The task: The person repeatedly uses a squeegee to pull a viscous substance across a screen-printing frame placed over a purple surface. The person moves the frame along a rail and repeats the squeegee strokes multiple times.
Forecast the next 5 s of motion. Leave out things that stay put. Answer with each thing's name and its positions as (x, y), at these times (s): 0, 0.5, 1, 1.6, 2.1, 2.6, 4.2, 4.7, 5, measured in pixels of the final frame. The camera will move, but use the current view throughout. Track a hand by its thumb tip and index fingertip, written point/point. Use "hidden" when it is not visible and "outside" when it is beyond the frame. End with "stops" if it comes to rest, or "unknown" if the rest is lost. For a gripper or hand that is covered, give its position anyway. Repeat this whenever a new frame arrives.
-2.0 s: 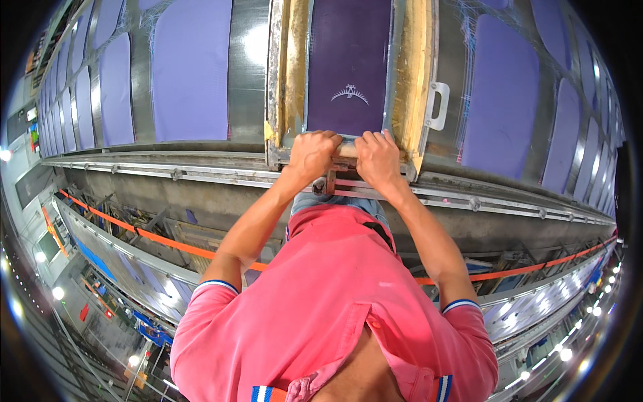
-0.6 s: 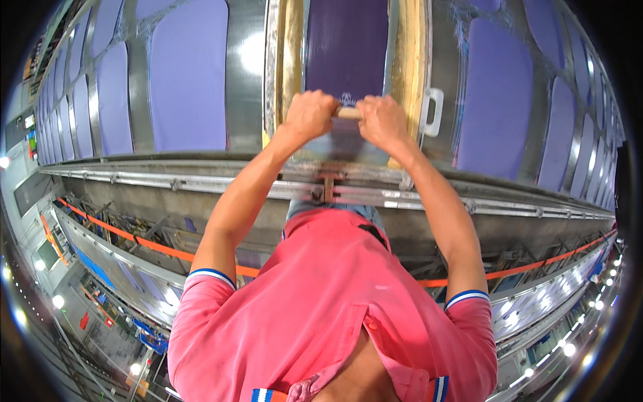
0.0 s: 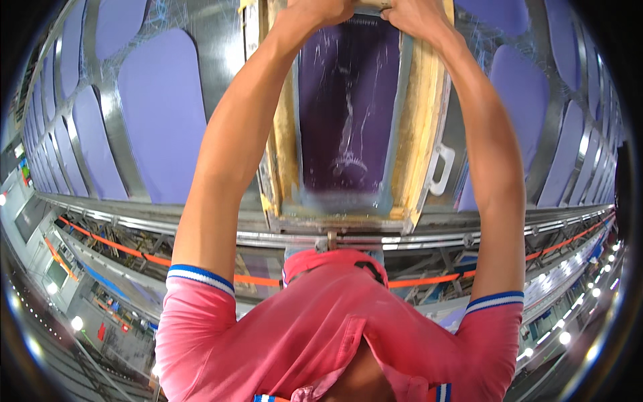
wooden-handled squeegee: (369, 5) (346, 206) (344, 205) (190, 203) (195, 197) (177, 23) (175, 48) (193, 176) (174, 34)
wooden screen-printing frame: (350, 100) (350, 100) (348, 96) (171, 107) (175, 109) (167, 116) stops
left hand: outside (328, 205)/(336, 194) (325, 206)/(330, 200) (176, 203)/(182, 192) (180, 199)/(186, 186) (157, 39)/(163, 33) (159, 59)/(171, 46) (180, 177)/(186, 172) (158, 47)/(169, 38)
right hand: (393, 9)/(391, 3) (354, 208)/(356, 196) (460, 125)/(458, 125) (276, 109)/(285, 111) (265, 102)/(275, 102) (177, 40)/(186, 15) (184, 47)/(186, 42) (203, 177)/(204, 172) (185, 36)/(188, 31)

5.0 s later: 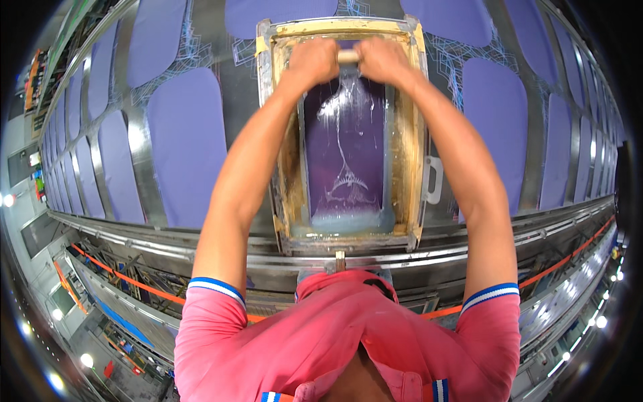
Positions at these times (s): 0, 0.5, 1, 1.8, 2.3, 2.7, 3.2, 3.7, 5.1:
wooden-handled squeegee: (348, 56) (348, 108) (339, 216) (226, 215) (221, 224) (222, 218) (201, 62) (207, 140) (217, 212)
wooden screen-printing frame: (346, 133) (346, 133) (347, 129) (209, 144) (207, 143) (207, 141) (205, 145) stops
left hand: (327, 63)/(334, 59) (327, 112)/(335, 105) (327, 225)/(333, 212) (210, 221)/(219, 209) (207, 228)/(214, 217) (212, 216)/(215, 208) (195, 69)/(204, 62) (196, 144)/(204, 139) (207, 208)/(216, 200)
right hand: (366, 62)/(363, 59) (364, 106)/(360, 104) (390, 169)/(405, 155) (289, 140)/(293, 140) (291, 142)/(297, 140) (291, 142)/(299, 141) (200, 72)/(206, 53) (217, 140)/(217, 138) (227, 209)/(225, 204)

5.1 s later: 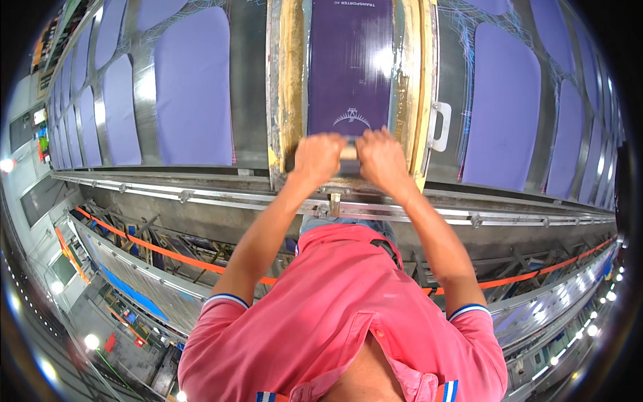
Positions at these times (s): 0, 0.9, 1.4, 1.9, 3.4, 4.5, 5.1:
wooden-handled squeegee: (349, 153) outside (348, 173) (353, 170) (215, 26) (210, 121) (208, 117)
wooden screen-printing frame: (351, 70) (351, 70) (351, 70) (352, 71) (209, 83) stops
left hand: (333, 148)/(346, 140) outside (333, 169)/(344, 160) (334, 173)/(343, 163) (202, 33)/(209, 28) (198, 124)/(208, 120) (200, 15)/(202, 14)
right hand: (369, 151)/(365, 145) outside (362, 171)/(361, 159) (452, 93)/(451, 94) (223, 27)/(236, 8) (221, 122)/(223, 120) (224, 9)/(230, 8)

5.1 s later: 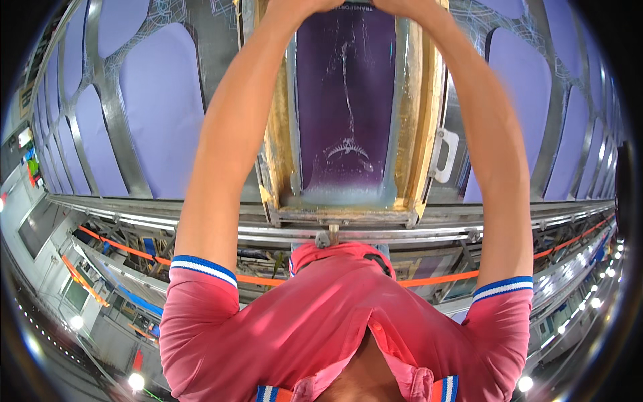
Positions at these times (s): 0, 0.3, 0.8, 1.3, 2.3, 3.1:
wooden-handled squeegee: (350, 142) (350, 139) (357, 77) outside (348, 201) (203, 193)
wooden screen-printing frame: (346, 90) (346, 90) (346, 90) (346, 90) (351, 86) (196, 88)
left hand: outside (330, 138)/(339, 135) (333, 78)/(345, 76) outside (327, 201)/(342, 188) (187, 193)/(197, 183)
right hand: outside (374, 141)/(371, 138) (381, 85)/(377, 80) outside (467, 117)/(467, 116) (296, 94)/(305, 98)

